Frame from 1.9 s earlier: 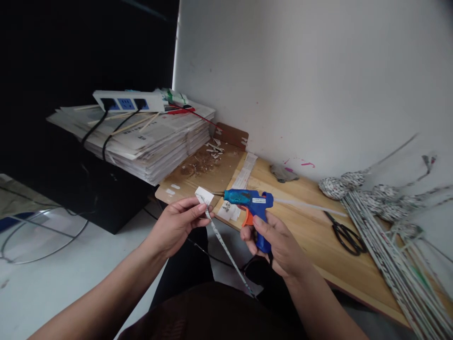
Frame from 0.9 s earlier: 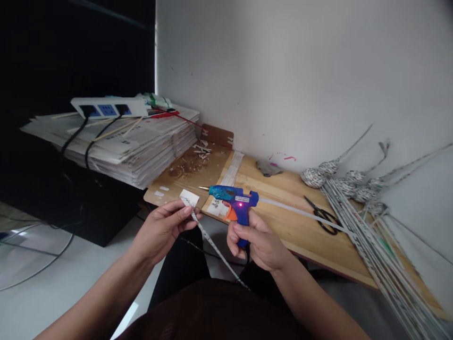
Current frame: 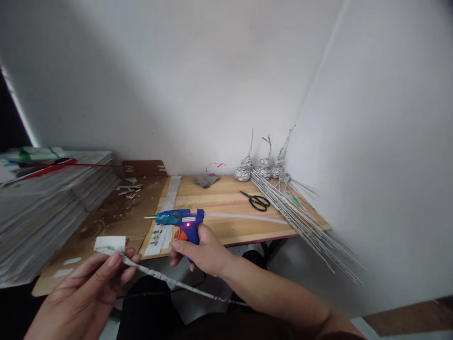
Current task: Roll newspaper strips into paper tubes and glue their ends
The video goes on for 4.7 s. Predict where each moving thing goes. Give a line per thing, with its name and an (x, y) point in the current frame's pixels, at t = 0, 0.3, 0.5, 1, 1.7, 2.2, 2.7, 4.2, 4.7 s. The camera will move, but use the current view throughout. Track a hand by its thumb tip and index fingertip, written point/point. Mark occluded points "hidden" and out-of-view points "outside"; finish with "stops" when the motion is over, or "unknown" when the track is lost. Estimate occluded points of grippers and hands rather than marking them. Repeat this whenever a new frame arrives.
blue hot glue gun: (185, 221) (180, 219) (183, 219) (164, 212) (163, 197) (167, 198) (166, 200) (173, 219) (181, 214)
rolled newspaper tube: (170, 280) (177, 273) (187, 280) (176, 274) (168, 266) (170, 271) (162, 265) (177, 267) (171, 269)
left hand: (123, 253)/(121, 254) (152, 251)/(148, 250) (156, 249)/(153, 249) (143, 238)/(142, 242) (140, 236)/(143, 236) (141, 234)/(144, 237) (138, 233)/(141, 235) (140, 240)/(145, 237) (141, 239)/(142, 239)
right hand: (169, 245)/(174, 239) (162, 249)/(166, 238) (160, 258)/(163, 243) (138, 252)/(150, 233) (138, 229)/(153, 215) (143, 226)/(157, 220) (140, 227)/(154, 220) (155, 249)/(160, 239) (174, 224)/(172, 227)

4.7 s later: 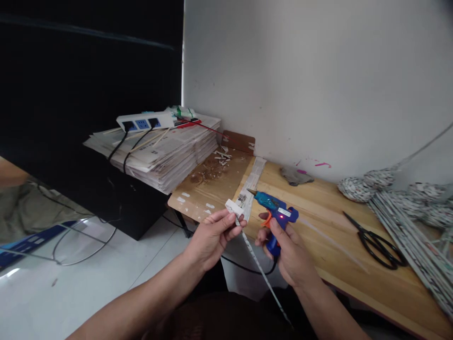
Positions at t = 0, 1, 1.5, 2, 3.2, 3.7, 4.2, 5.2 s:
blue hot glue gun: (279, 211) (284, 229) (286, 229) hidden (283, 230) (282, 230) (280, 229) (268, 232)
left hand: (237, 215)/(237, 214) (239, 214)/(237, 211) (241, 214)/(240, 210) (240, 213)/(238, 209) (239, 213)/(237, 209) (237, 214)/(236, 210) (238, 213)/(236, 209) (231, 212)/(230, 208)
right hand: (271, 219)/(262, 217) (274, 237)/(265, 246) (275, 240)/(270, 250) unknown

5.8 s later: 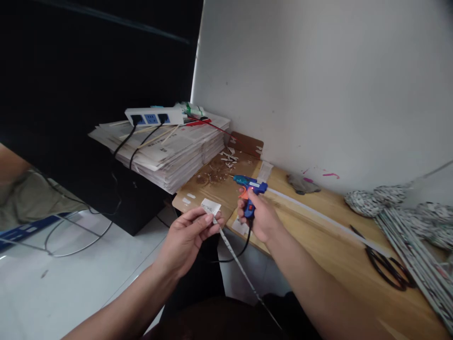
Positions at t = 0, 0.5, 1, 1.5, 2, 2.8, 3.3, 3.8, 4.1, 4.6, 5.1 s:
blue hot glue gun: (251, 188) (226, 176) (227, 180) (223, 172) (224, 178) stops
rolled newspaper tube: (239, 265) (218, 255) (216, 252) (217, 250) (239, 263) (323, 275) (358, 306) (364, 314) (363, 314) (334, 297) (348, 307)
left hand: (213, 215)/(209, 214) (196, 212)/(192, 211) (196, 212)/(193, 211) (199, 214)/(195, 213) (213, 210)/(209, 209) (262, 220)/(266, 221) (266, 231)/(265, 236) (262, 236)/(261, 233) (260, 235)/(258, 233) (258, 232)/(253, 233) (259, 236)/(257, 230)
right hand: (246, 186)/(242, 191) (227, 172)/(220, 176) (220, 184)/(219, 180) (220, 173)/(218, 170) (222, 199)/(220, 202) (278, 245)/(276, 246) (285, 256)/(275, 239) (280, 255)/(269, 238) (276, 251)/(267, 241) (267, 251)/(262, 239) (271, 247)/(263, 250)

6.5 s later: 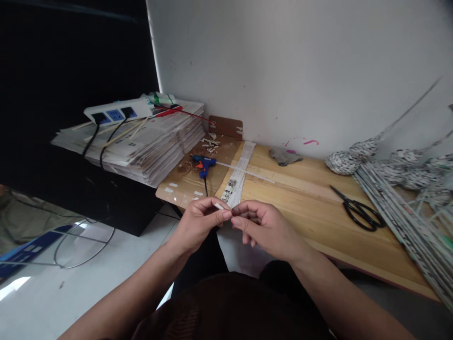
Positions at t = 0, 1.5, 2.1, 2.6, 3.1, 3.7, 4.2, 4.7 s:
rolled newspaper tube: (273, 246) (264, 257) (268, 261) (261, 254) (266, 256) (273, 261) (258, 247) (245, 237)
left hand: (233, 211)/(230, 212) (240, 221)/(238, 221) (241, 221)/(244, 223) (243, 226)/(248, 221) (245, 225)/(247, 213) (244, 226)/(247, 218) (234, 212)/(229, 207) (221, 208)/(221, 207)
right hand: (232, 219)/(230, 218) (239, 225)/(237, 233) (242, 223)/(235, 233) (245, 222)/(237, 237) (243, 228)/(238, 236) (244, 230)/(240, 240) (239, 222)/(230, 227) (225, 216)/(223, 207)

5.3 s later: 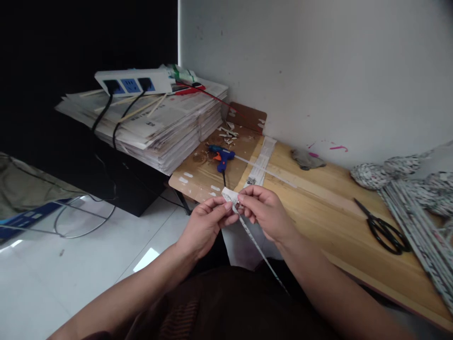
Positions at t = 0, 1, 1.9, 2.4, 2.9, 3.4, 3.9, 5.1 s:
blue hot glue gun: (224, 156) (232, 153) (281, 177) (293, 218) (297, 218) (297, 216) (292, 225) (289, 218)
rolled newspaper tube: (255, 243) (230, 234) (262, 244) (277, 249) (275, 249) (275, 251) (276, 253) (273, 250)
left hand: (233, 202)/(231, 203) (204, 196)/(204, 196) (233, 198)/(229, 196) (251, 198)/(245, 192) (252, 198)/(247, 191) (252, 201)/(248, 194) (253, 203)/(250, 195) (250, 203)/(250, 198)
right hand: (237, 195)/(238, 200) (223, 163)/(223, 165) (280, 192)/(268, 188) (283, 238)/(266, 228) (284, 233)/(268, 219) (283, 233)/(273, 217) (280, 239)/(271, 223) (277, 233)/(264, 224)

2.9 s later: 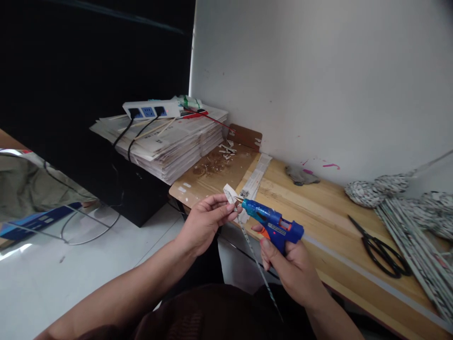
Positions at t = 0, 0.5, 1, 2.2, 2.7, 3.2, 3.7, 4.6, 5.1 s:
rolled newspaper tube: (253, 252) (252, 253) (252, 255) (250, 253) (250, 253) (249, 253) (249, 253) (251, 254) (259, 261)
right hand: (261, 238)/(252, 227) (262, 239)/(255, 225) (260, 245)/(252, 229) (257, 239)/(249, 232) (259, 238)/(250, 232) (263, 230)/(254, 230) (264, 235)/(254, 232) (260, 232)/(253, 229) (246, 233)/(250, 229)

